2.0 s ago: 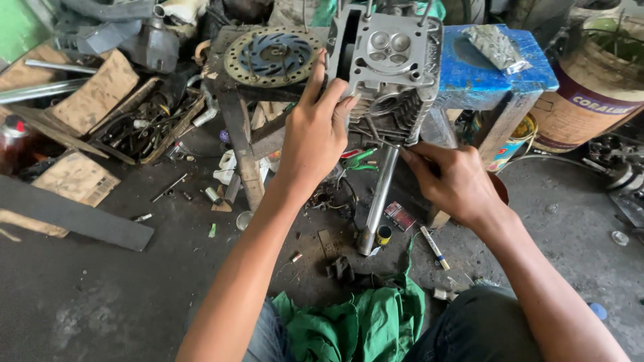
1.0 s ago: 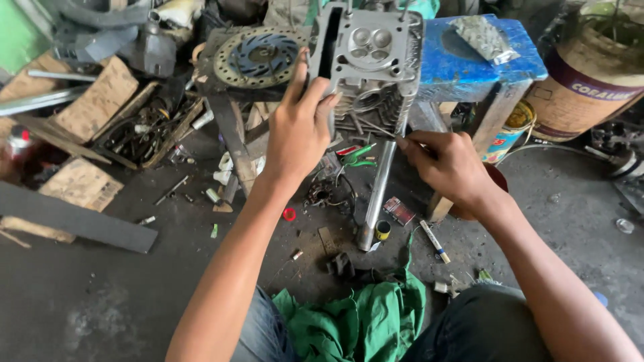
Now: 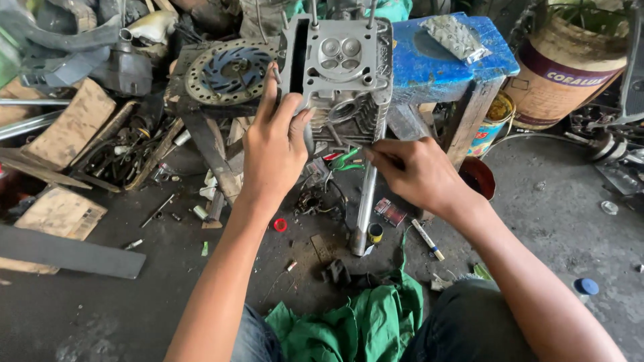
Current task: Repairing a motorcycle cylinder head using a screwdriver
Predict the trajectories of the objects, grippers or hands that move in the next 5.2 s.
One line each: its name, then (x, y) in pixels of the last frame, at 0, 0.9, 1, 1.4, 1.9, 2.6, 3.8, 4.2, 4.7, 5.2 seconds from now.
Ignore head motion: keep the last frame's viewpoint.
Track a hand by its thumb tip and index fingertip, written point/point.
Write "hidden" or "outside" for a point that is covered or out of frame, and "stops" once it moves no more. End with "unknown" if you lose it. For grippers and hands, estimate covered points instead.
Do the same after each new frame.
screwdriver with orange and white handle: (366, 149) (374, 153) (379, 150) (375, 150) (378, 152) (379, 154) (381, 141) (371, 157) (380, 154) (374, 148)
right hand: (370, 160)/(371, 163) (380, 161)/(377, 158) (386, 156)/(382, 154) (384, 161)/(380, 160) (380, 162)/(378, 159) (381, 165)/(380, 167) (384, 151)/(387, 148) (382, 174)/(380, 160) (385, 173)/(379, 166) (380, 160)/(377, 153)

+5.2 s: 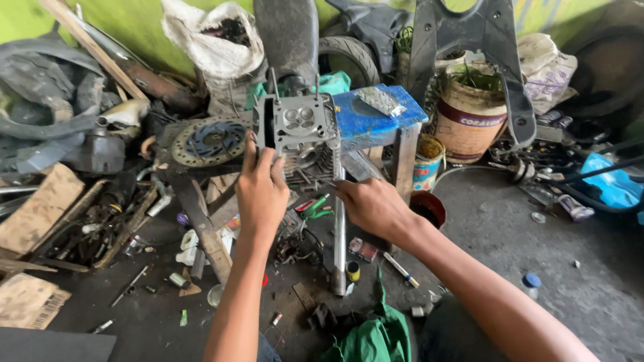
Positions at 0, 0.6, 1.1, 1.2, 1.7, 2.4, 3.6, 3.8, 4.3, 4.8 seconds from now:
screwdriver with orange and white handle: (334, 186) (358, 222) (342, 209) (339, 202) (333, 202) (332, 197) (338, 193) (343, 191) (335, 190) (328, 198)
right hand: (340, 194)/(337, 190) (362, 246)/(359, 224) (344, 225)/(341, 202) (343, 216)/(337, 199) (334, 219)/(332, 201) (335, 213)/(328, 195) (339, 205)/(332, 195) (349, 203)/(345, 194) (341, 205)/(334, 192) (338, 212)/(329, 199)

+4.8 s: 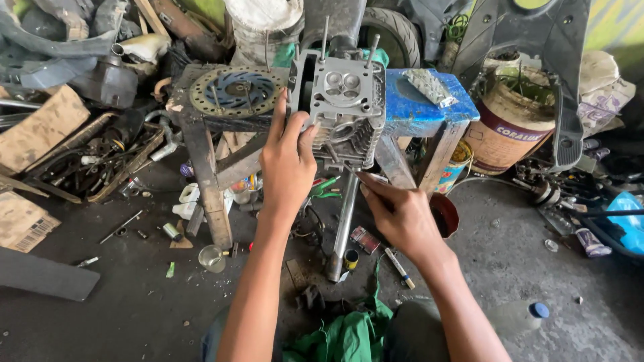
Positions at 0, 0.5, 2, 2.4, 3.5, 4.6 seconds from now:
screwdriver with orange and white handle: (360, 178) (366, 181) (356, 177) (352, 176) (344, 174) (349, 183)
right hand: (368, 197)/(361, 180) (374, 199)/(367, 182) (360, 201)/(353, 175) (364, 202)/(352, 173) (350, 201)/(339, 171) (350, 200)/(345, 181)

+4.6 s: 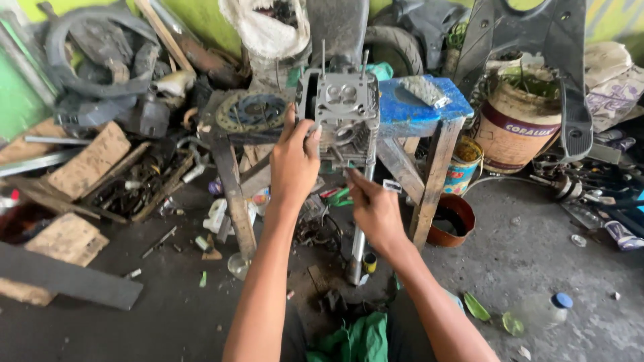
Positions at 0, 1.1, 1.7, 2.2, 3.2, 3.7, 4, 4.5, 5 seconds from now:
screwdriver with orange and white handle: (349, 174) (349, 179) (362, 178) (360, 205) (302, 249) (298, 259) (295, 267) (291, 280) (305, 290)
left hand: (313, 130)/(317, 127) (314, 129)/(312, 128) (317, 133)/(312, 130) (301, 229)/(301, 232) (303, 250)/(313, 254) unknown
right hand: (351, 189)/(346, 173) (353, 189)/(351, 183) (361, 188)/(357, 178) (360, 219)/(357, 198) (329, 276)/(321, 275) (345, 243)/(335, 245) (326, 261)/(299, 289) (301, 275)/(296, 262) (292, 269)/(296, 250)

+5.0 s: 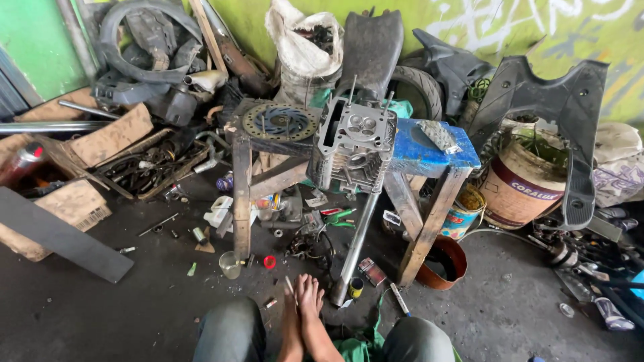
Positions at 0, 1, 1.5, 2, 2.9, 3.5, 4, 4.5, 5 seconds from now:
screwdriver with orange and white handle: (293, 295) (285, 268) (315, 283) (285, 272) (370, 195) (361, 192) (358, 196) (352, 190) (361, 204)
left hand: (285, 295)/(303, 282) (281, 244)/(313, 234) (313, 258)/(350, 265) (284, 253)/(315, 250) (298, 232)/(308, 241) (326, 147)/(330, 132) (329, 150)/(333, 134) (331, 148)/(334, 138) (331, 149)/(333, 145)

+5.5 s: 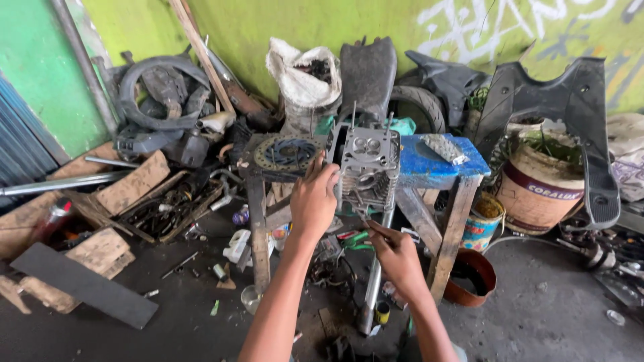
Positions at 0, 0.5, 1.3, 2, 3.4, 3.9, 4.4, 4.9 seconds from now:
screwdriver with orange and white handle: (370, 226) (367, 222) (368, 220) (376, 225) (374, 228) (374, 229) (374, 228) (382, 234)
right hand: (369, 233)/(366, 221) (367, 228)/(362, 218) (365, 228)/(362, 218) (377, 232)/(375, 224) (375, 228)/(364, 227) (375, 228)/(365, 230) (376, 227)/(367, 233) (385, 231)/(377, 241)

